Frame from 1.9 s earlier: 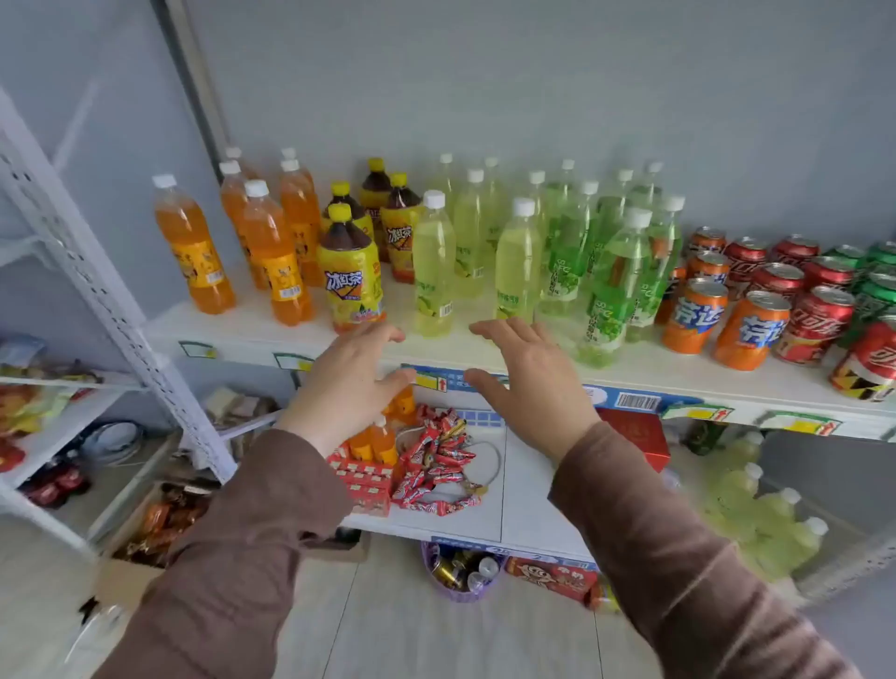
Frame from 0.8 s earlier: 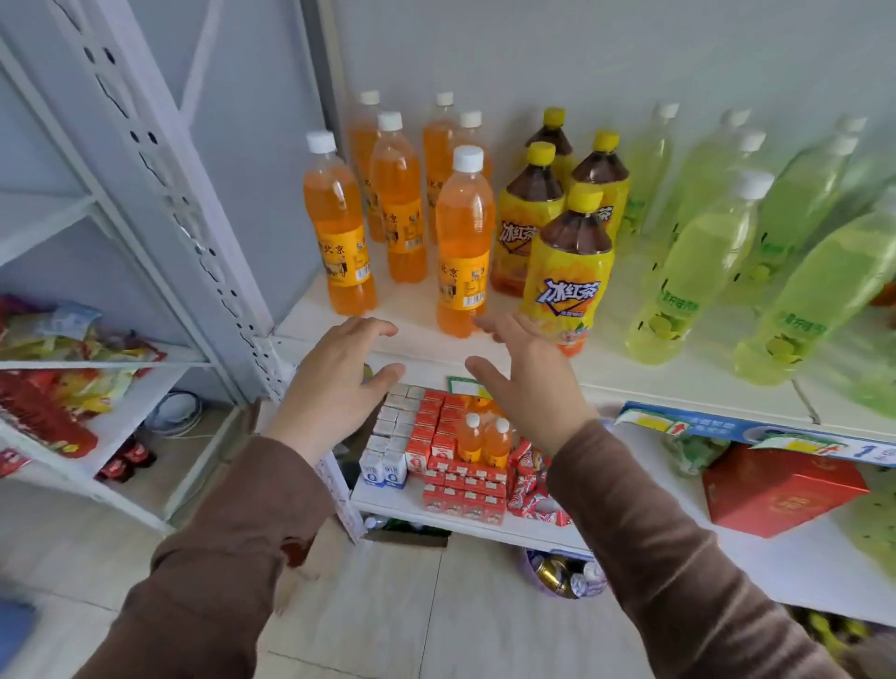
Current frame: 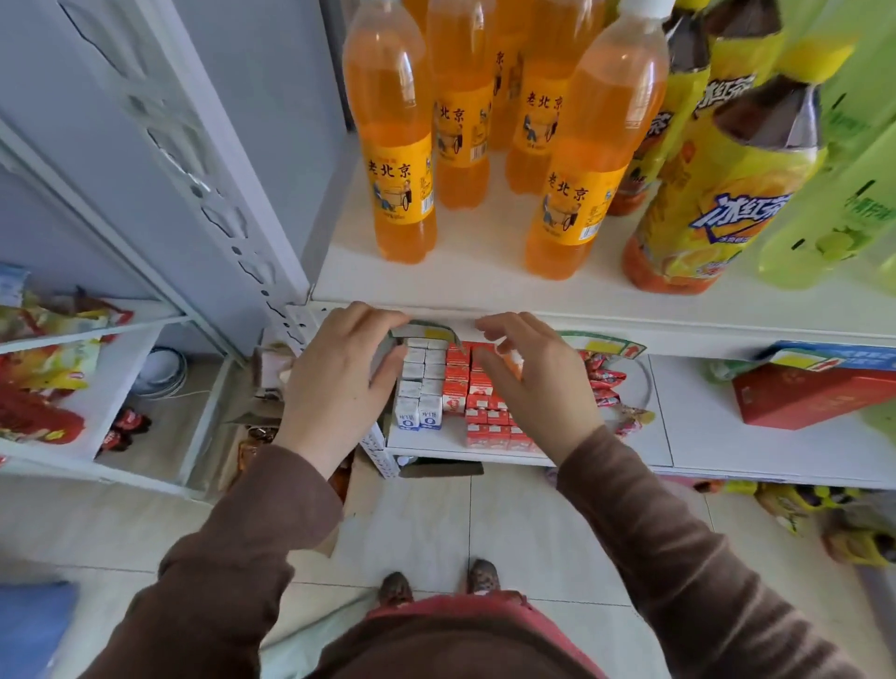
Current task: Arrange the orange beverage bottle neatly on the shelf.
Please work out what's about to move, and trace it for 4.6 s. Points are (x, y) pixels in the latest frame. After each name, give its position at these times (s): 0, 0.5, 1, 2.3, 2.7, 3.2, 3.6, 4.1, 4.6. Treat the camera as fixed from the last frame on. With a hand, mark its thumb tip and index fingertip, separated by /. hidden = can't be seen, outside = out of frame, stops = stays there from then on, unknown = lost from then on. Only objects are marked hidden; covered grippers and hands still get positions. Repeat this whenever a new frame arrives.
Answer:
orange soda bottle with white cap: (595, 151) (595, 151) (595, 151) (595, 151) (595, 151) (590, 159) (587, 158) (568, 146) (539, 158)
left hand: (400, 345)/(403, 323) (365, 366)/(383, 321) (370, 366)/(391, 320) (378, 321)/(379, 283) (390, 244)/(362, 160) (414, 125)/(377, 66) (418, 100)/(384, 81) (423, 41)/(420, 50) (421, 82)/(415, 46)
right hand: (484, 348)/(480, 326) (454, 340)/(469, 367) (471, 327)/(476, 363) (510, 342)/(529, 306) (541, 291)/(592, 230) (545, 249)/(612, 190) (529, 234)/(586, 206) (523, 216)/(542, 193) (496, 240)/(522, 197)

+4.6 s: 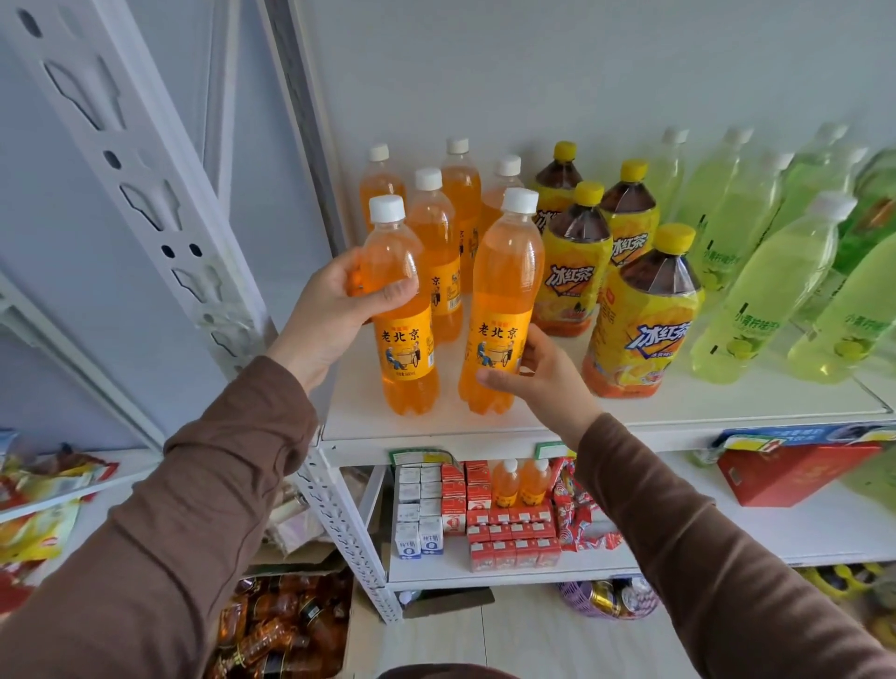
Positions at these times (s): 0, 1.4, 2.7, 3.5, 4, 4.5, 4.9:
orange soda bottle with white cap: (501, 311) (474, 322) stops
orange soda bottle with white cap: (437, 260) (437, 260) (430, 234) (405, 216) (388, 244) (383, 256) (385, 258)
orange soda bottle with white cap: (497, 203) (497, 203) (508, 239) (493, 235) (474, 233) (462, 230) (458, 230)
left hand: (411, 280)/(403, 252) (344, 172)/(389, 202) (446, 214)/(446, 212) (419, 146)/(406, 155) (402, 198)/(394, 196) (392, 220)/(391, 215) (387, 223)/(395, 214)
right hand: (478, 375)/(493, 337) (495, 319)/(492, 298) (503, 224)/(513, 209) (496, 195)/(489, 208) (473, 227)/(465, 220) (460, 247)/(454, 233) (458, 250)/(452, 238)

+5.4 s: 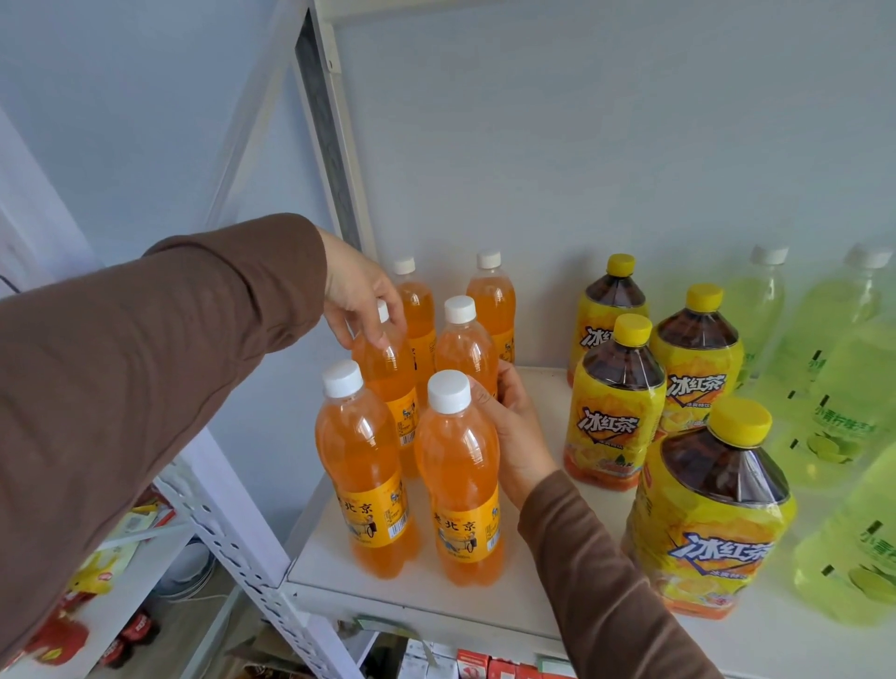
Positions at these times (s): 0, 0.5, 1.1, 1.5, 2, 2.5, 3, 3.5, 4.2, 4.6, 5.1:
orange soda bottle with white cap: (414, 316) (414, 316) (414, 316) (419, 308) (417, 261) (413, 296) (414, 321) (413, 320) (410, 317) stops
orange soda bottle with white cap: (491, 305) (491, 305) (490, 314) (495, 310) (500, 272) (486, 295) (489, 315) (483, 313) stops
left hand: (385, 350)/(404, 339) (416, 265)/(403, 245) (425, 303)/(425, 302) (432, 292)/(430, 284) (435, 206)/(428, 211) (427, 259)/(426, 255) (427, 301)/(424, 289) (423, 303)/(425, 297) (424, 285)/(410, 258) (395, 263)/(381, 219) (389, 341)/(383, 257)
right hand: (458, 386)/(467, 362) (530, 326)/(529, 308) (490, 313)/(514, 306) (488, 318)/(493, 309) (506, 254)/(494, 260) (486, 300)/(482, 297) (484, 324)/(489, 323) (480, 325)/(485, 320) (490, 319)/(523, 298) (496, 300)/(526, 267) (546, 386)/(565, 307)

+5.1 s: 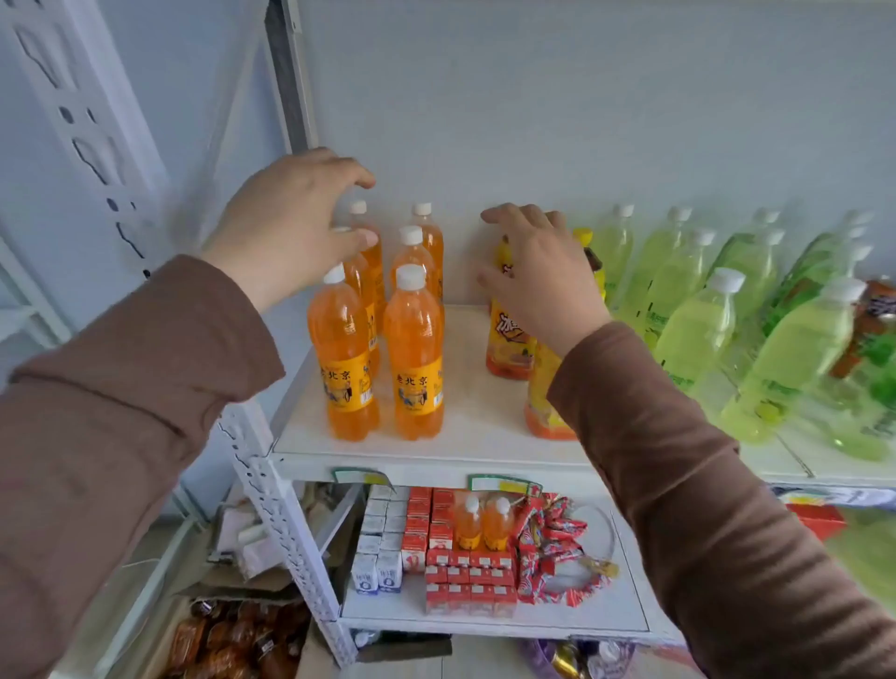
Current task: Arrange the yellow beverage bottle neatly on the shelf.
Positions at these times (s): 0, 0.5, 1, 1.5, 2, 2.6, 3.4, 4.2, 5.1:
iced tea bottle with yellow label: (553, 392) (553, 392) (553, 392) (553, 392) (553, 392) (553, 392) (553, 392) (567, 370) (610, 356)
iced tea bottle with yellow label: (510, 333) (510, 333) (510, 333) (510, 333) (510, 333) (510, 333) (510, 333) (520, 306) (513, 317)
left hand: (376, 230)/(370, 175) (522, 388)/(519, 329) (562, 509)/(547, 450) (494, 568)/(486, 500) (493, 568)/(490, 489) (498, 557)/(492, 486) (576, 373)/(543, 322) (547, 293)/(515, 277) (533, 271)/(516, 283)
right hand: (475, 267)/(487, 219) (604, 413)/(613, 350) (637, 524)/(627, 459) (565, 564)/(547, 504) (547, 541)/(536, 477) (550, 539)/(538, 477) (612, 440)/(637, 384) (559, 415)/(573, 365) (613, 384)/(590, 362)

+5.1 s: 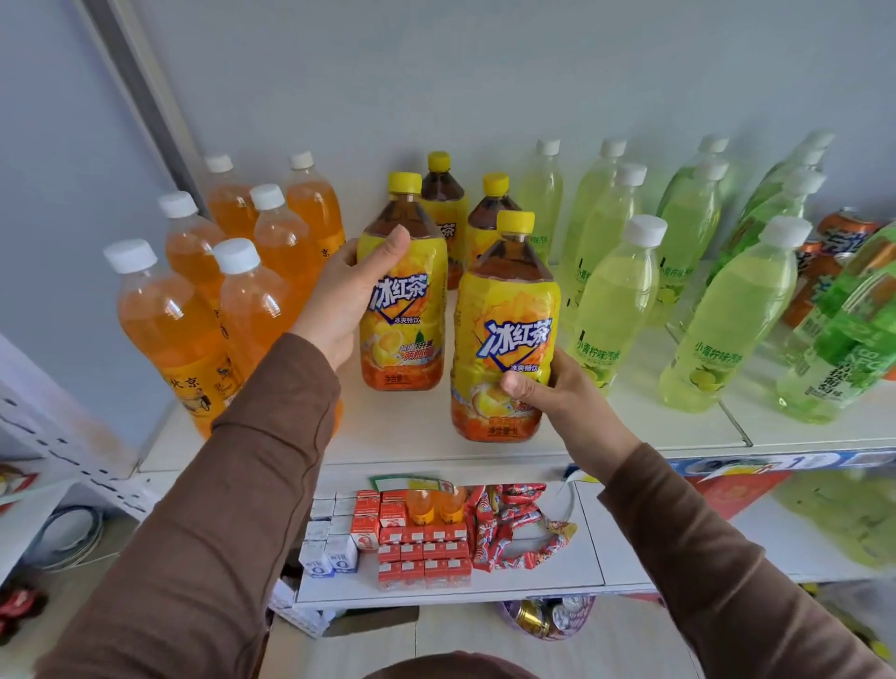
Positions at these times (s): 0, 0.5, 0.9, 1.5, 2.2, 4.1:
iced tea bottle with yellow label: (505, 336) (506, 345) (499, 347) (496, 349) stops
iced tea bottle with yellow label: (402, 291) (411, 336) (406, 349) (406, 351) stops
iced tea bottle with yellow label: (490, 221) (490, 221) (490, 221) (490, 221) (490, 221) (495, 257)
iced tea bottle with yellow label: (441, 207) (441, 207) (441, 207) (441, 207) (441, 207) (437, 228)
left hand: (408, 235)/(408, 248) (418, 307)/(413, 287) (411, 329)/(409, 297) (413, 337)/(404, 293) (428, 172)/(430, 150) (444, 225)/(437, 211)
right hand: (502, 374)/(498, 338) (498, 393)/(510, 346) (490, 398)/(504, 351) (474, 402)/(502, 346) (534, 240)/(520, 203) (477, 274)/(479, 238)

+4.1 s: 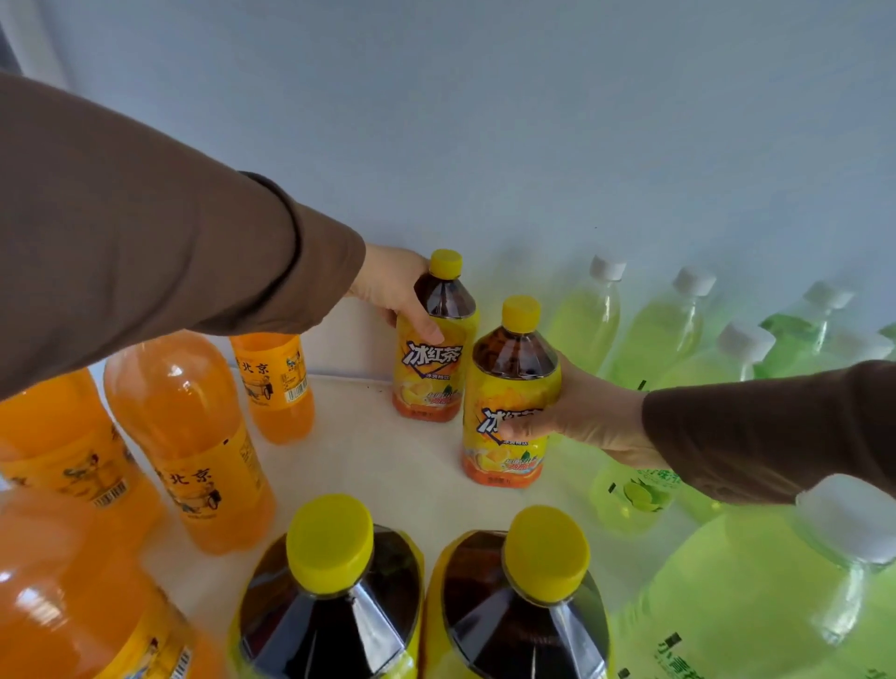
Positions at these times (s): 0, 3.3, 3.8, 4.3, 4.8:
iced tea bottle with yellow label: (511, 399) (483, 399) stops
iced tea bottle with yellow label: (434, 343) (380, 402) (382, 372) stops
left hand: (445, 353)/(438, 321) (366, 372)/(391, 291) (445, 344)/(480, 150) unknown
right hand: (486, 441)/(491, 370) (547, 440)/(536, 359) (772, 447)/(725, 254) unknown

